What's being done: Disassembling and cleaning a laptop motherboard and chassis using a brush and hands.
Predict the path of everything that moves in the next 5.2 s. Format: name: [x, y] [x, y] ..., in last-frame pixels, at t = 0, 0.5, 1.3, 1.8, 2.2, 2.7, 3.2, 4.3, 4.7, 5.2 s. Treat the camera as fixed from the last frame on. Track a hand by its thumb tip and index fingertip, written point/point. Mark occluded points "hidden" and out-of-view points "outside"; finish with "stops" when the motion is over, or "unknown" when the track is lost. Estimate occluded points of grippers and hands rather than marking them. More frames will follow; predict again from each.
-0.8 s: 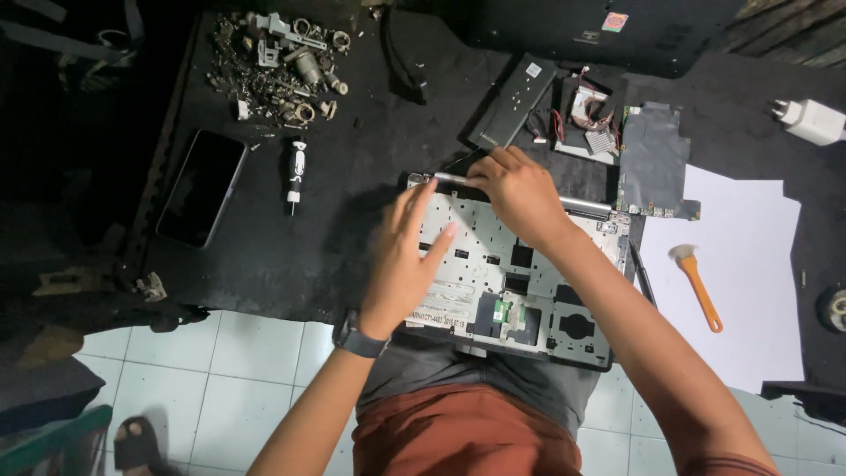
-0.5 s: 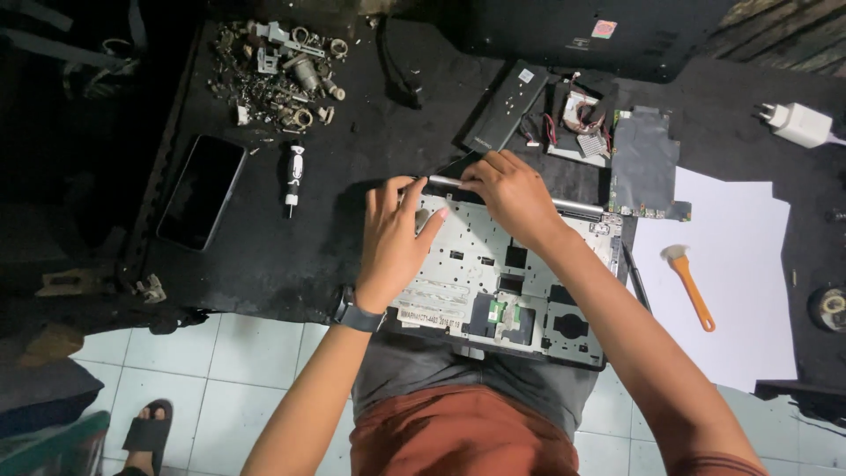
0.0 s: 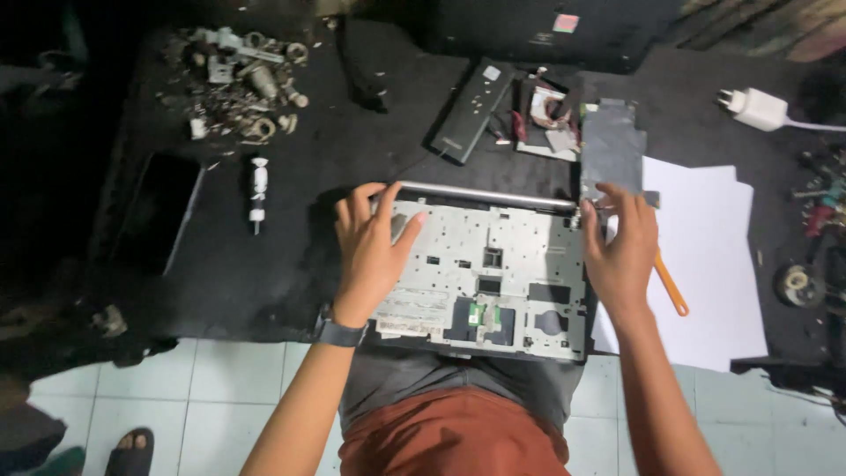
left hand: [421, 216]/[398, 188] [418, 199]/[403, 187] [414, 199]/[402, 189] [418, 217]/[393, 175] [439, 227]/[395, 180] [441, 226]/[396, 181] [439, 229]/[397, 180] [572, 298]/[565, 241] stops
right hand: [579, 204]/[593, 188] [566, 216]/[579, 206] [571, 214]/[580, 211] [431, 191]/[435, 180] [429, 183]/[429, 179] [433, 187]/[437, 181] [561, 207]/[564, 186] [565, 201]/[559, 198] [568, 200]/[560, 194] [579, 195]/[567, 184]

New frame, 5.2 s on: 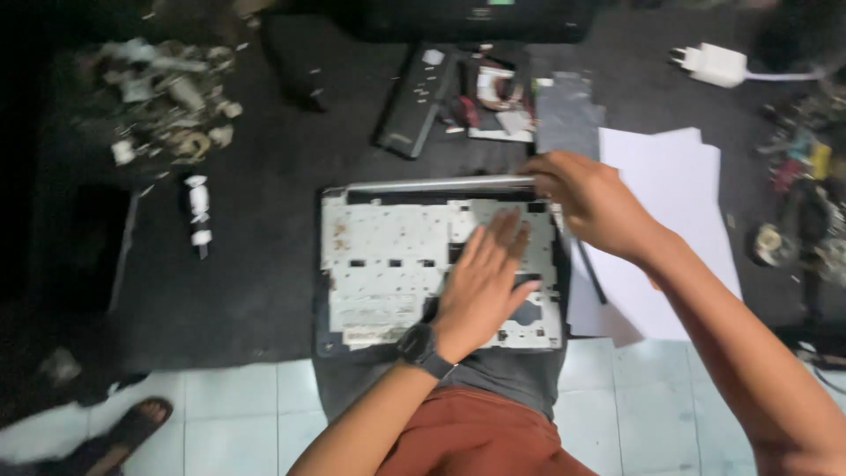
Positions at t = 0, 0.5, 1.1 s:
long silver hinge cover strip: [442, 182] [447, 155] [446, 183]
right hand: [536, 180]/[523, 169] [550, 123]/[530, 114] [471, 193]/[477, 178]

